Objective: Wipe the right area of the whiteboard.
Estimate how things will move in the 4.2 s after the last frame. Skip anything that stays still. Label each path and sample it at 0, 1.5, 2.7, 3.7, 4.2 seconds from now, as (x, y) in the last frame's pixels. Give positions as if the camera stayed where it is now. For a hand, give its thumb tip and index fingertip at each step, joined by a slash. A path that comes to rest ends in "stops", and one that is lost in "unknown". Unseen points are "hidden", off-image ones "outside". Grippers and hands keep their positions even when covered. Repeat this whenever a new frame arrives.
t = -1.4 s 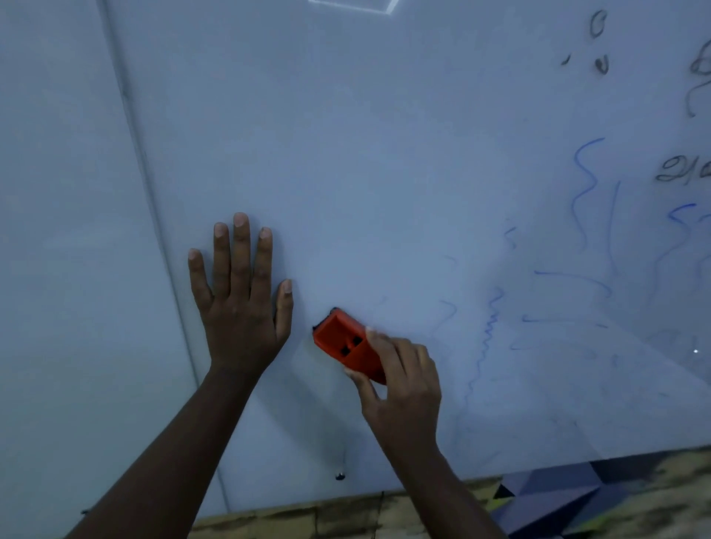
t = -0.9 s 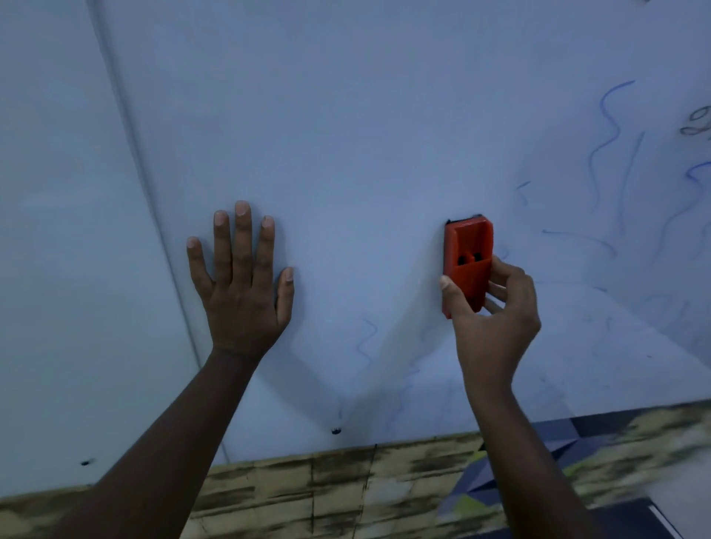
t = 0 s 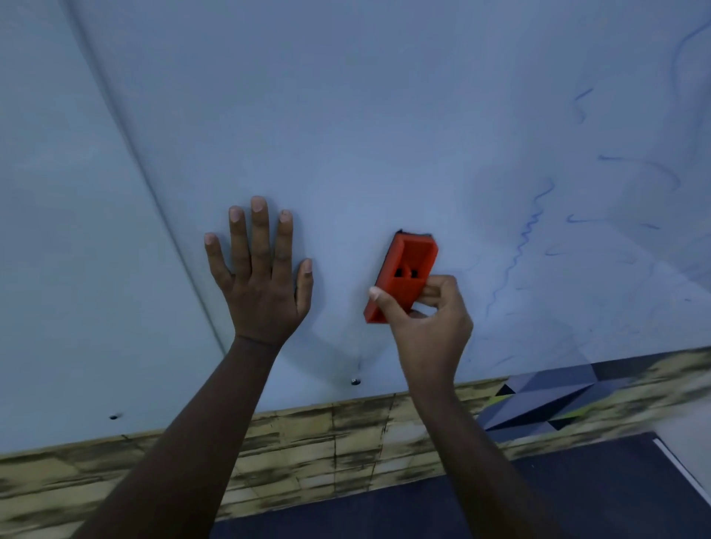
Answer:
red whiteboard eraser: (402, 278) (356, 312) (419, 305) (509, 356) (450, 308)
left hand: (299, 255)/(269, 211) (310, 294)/(297, 255) (355, 297)/(345, 256) (395, 273)/(390, 232) (395, 278)/(387, 238)
right hand: (375, 291)/(414, 290) (336, 321)/(380, 303) (406, 318)/(441, 299) (520, 344)/(505, 351) (439, 323)/(473, 288)

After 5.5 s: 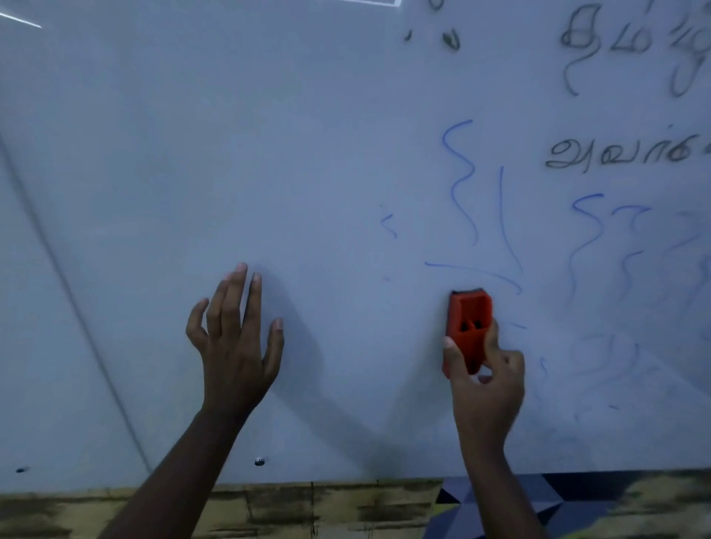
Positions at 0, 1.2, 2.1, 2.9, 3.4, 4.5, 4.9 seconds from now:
red whiteboard eraser: (469, 331) (486, 238) (475, 196) (328, 100) (570, 28) outside outside
left hand: (268, 312)/(245, 274) (275, 243)/(250, 196) (274, 244)/(249, 198) (264, 104)/(222, 24) (262, 112)/(223, 34) outside outside
right hand: (451, 340)/(497, 318) (474, 233)/(522, 209) (460, 199)/(515, 165) (306, 118)/(362, 70) (554, 6)/outside outside outside

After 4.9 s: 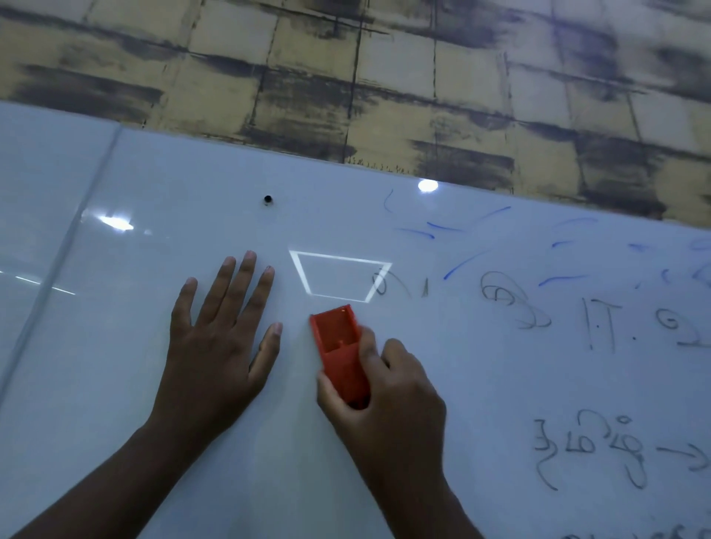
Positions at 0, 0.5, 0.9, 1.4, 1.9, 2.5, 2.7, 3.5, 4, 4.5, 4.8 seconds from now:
red whiteboard eraser: (343, 358) (453, 326) (436, 289) (362, 256) (492, 240) (349, 241) (450, 235) (481, 310) (578, 313) (463, 369) (542, 378)
left hand: (269, 325)/(258, 268) (265, 326)/(259, 269) (267, 327)/(258, 270) (266, 328)/(258, 272) (267, 333)/(261, 276) (269, 332)/(259, 276) (305, 333)/(294, 278) (412, 362)/(400, 304) (407, 368)/(395, 312) (405, 377)/(390, 321) (400, 404)/(387, 349)
right hand: (320, 379)/(359, 335) (441, 322)/(477, 297) (410, 286)/(445, 265) (343, 255)/(378, 216) (475, 222)/(517, 210) (337, 242)/(368, 203) (442, 231)/(474, 203) (472, 323)/(494, 282) (567, 309)/(598, 285) (451, 385)/(482, 335) (531, 389)/(559, 342)

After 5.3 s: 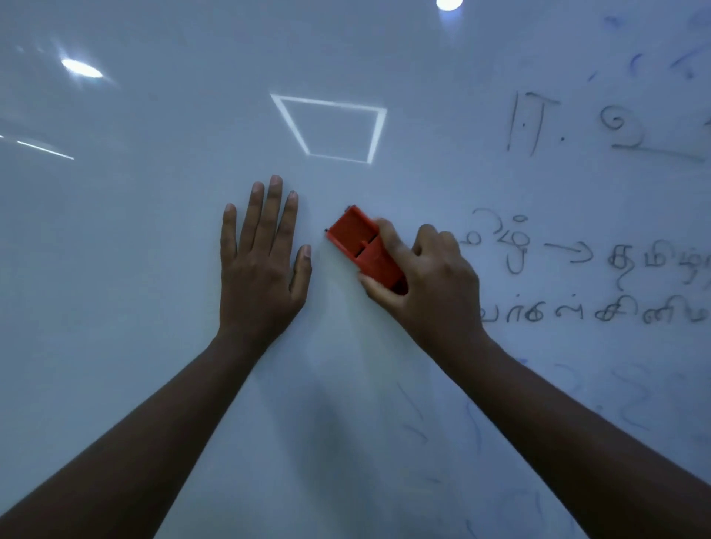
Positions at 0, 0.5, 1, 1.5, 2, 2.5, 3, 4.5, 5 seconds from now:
red whiteboard eraser: (370, 251) (449, 250) (394, 315) (392, 356) (420, 368) (360, 455) (458, 456) (431, 537) outside
left hand: (297, 245)/(280, 194) (292, 292)/(277, 245) (288, 341)/(271, 296) (288, 366)/(269, 319) (286, 384)/(270, 339) (285, 405)/(266, 362) (281, 432)/(263, 391) (285, 499)/(269, 461) (289, 511)/(273, 474)
right hand: (368, 275)/(389, 222) (439, 271)/(469, 225) (399, 332)/(420, 284) (386, 379)/(411, 333) (418, 396)/(450, 358) (358, 478)/(382, 440) (440, 469)/(476, 462) (425, 528)/outside outside

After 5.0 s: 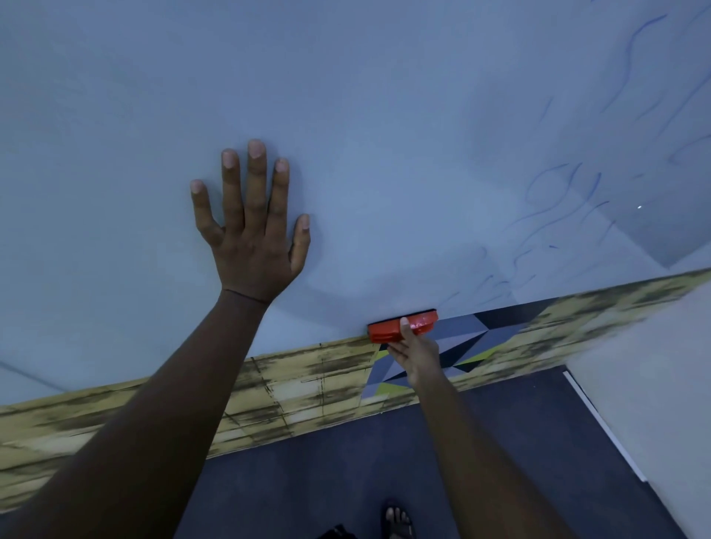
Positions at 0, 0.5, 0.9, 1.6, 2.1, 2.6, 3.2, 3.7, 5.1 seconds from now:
red whiteboard eraser: (402, 326) (421, 237) (405, 308) (485, 307) (532, 276) (464, 273) (591, 216) (501, 217) (700, 103)
left hand: (293, 209)/(263, 161) (297, 219)/(272, 170) (294, 228)/(275, 185) (416, 234)/(428, 194) (414, 241)/(425, 200) (435, 233)/(435, 191) (422, 182)/(446, 131) (422, 185)/(439, 135) (434, 42)/outside
right hand: (402, 322)/(399, 331) (425, 231)/(425, 231) (406, 302)/(400, 310) (492, 306)/(482, 310) (542, 274)/(532, 279) (459, 282)/(486, 253) (583, 215)/(603, 210) (489, 230)/(526, 190) outside

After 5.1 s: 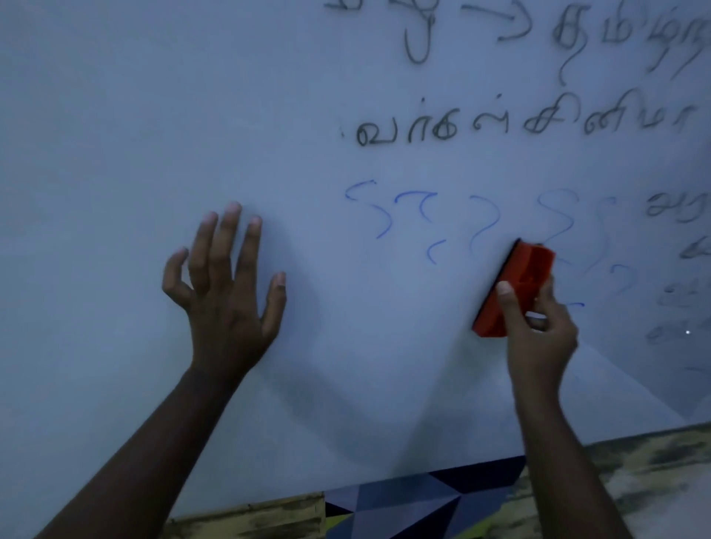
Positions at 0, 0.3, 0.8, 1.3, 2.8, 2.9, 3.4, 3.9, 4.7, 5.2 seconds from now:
red whiteboard eraser: (515, 289) (464, 266) (349, 258) (523, 219) (401, 155) (338, 168) (513, 126) (524, 48) (477, 32) outside
left hand: (266, 267)/(237, 219) (249, 247)/(216, 194) (257, 253)/(221, 201) (257, 255)/(221, 206) (209, 78)/outside (211, 79)/outside (207, 84)/outside (209, 85)/outside (209, 87)/outside outside
right hand: (510, 283)/(548, 271) (439, 279)/(476, 251) (330, 274)/(369, 230) (515, 204)/(535, 199) (371, 165)/(422, 129) (311, 175)/(361, 130) (495, 113)/(554, 79) (506, 11)/(534, 35) (468, 7)/outside outside

